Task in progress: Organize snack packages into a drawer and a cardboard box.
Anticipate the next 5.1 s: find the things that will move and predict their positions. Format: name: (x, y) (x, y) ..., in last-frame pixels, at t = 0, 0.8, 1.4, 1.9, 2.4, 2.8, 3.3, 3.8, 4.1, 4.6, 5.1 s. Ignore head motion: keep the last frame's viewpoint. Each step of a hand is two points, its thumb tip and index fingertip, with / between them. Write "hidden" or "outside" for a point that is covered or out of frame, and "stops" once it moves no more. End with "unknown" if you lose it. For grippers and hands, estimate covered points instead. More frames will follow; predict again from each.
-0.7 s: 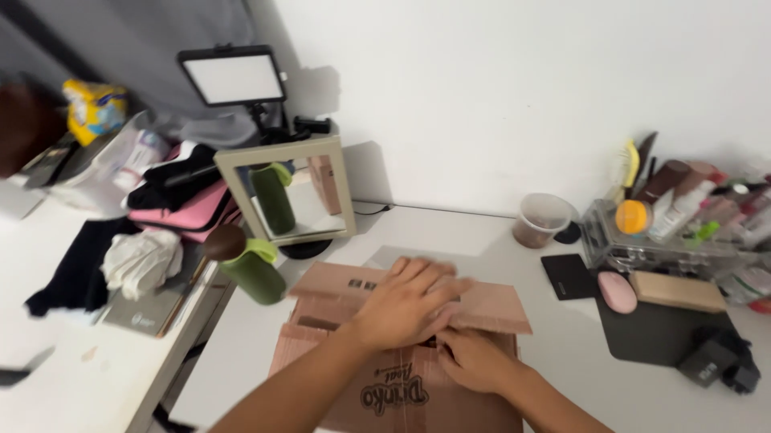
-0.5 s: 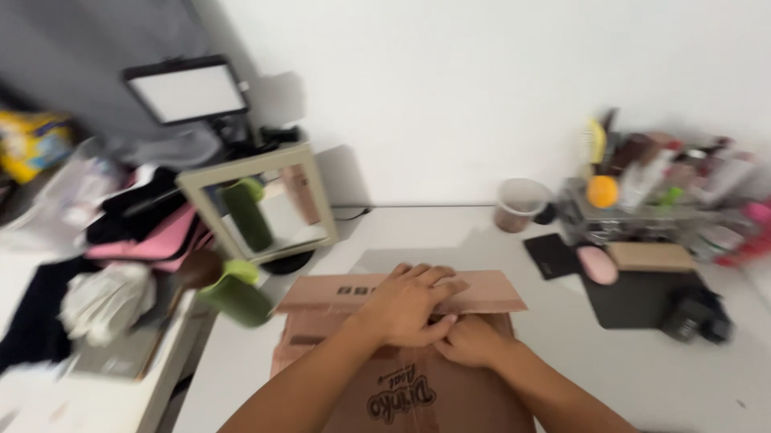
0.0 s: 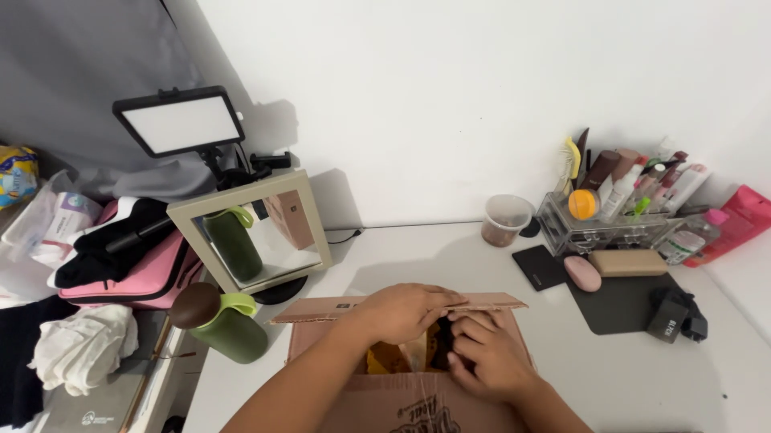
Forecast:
brown Drinko cardboard box: (407, 373) (420, 369) (398, 374) (382, 391) (376, 390) (374, 393) (362, 401) (369, 407) (375, 401) (380, 395) (388, 389)
left hand: (440, 311)/(463, 300) (433, 329)/(465, 318) (382, 369)/(403, 360) (406, 371)/(433, 364) (331, 401)/(339, 401) outside/(323, 390) outside/(298, 422) outside outside/(322, 426) outside/(338, 404) outside/(348, 391)
right hand: (451, 359)/(461, 357) (536, 307)/(536, 319) (466, 336)/(463, 294) (438, 351)/(445, 289) (409, 363)/(414, 311) (353, 381)/(332, 360) (346, 395)/(345, 388) (353, 407)/(333, 382) (353, 400)/(331, 378) (356, 395)/(338, 363) (369, 378)/(355, 346)

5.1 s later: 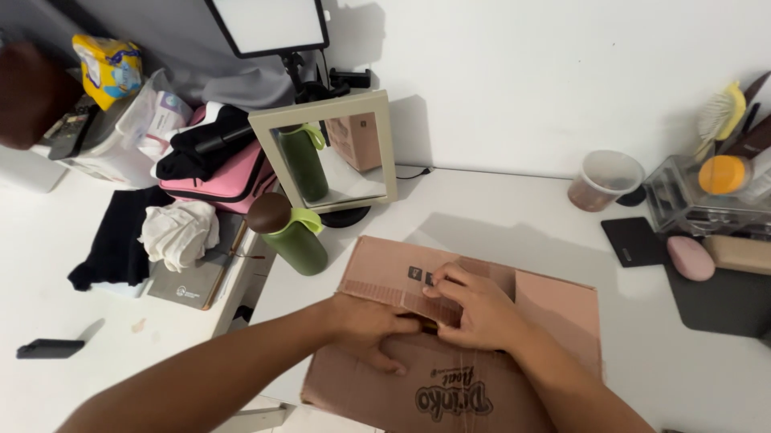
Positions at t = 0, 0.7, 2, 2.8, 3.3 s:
brown Drinko cardboard box: (460, 343) (462, 349) (480, 349) (468, 357) (456, 351)
left hand: (395, 375)/(416, 334) (399, 343)/(417, 347) (370, 345)/(364, 333) (339, 348)/(303, 379) (287, 366)/(245, 364)
right hand: (442, 329)/(430, 293) (435, 345)/(429, 305) (473, 376)/(491, 353) (462, 368)/(463, 330) (457, 362)/(470, 339)

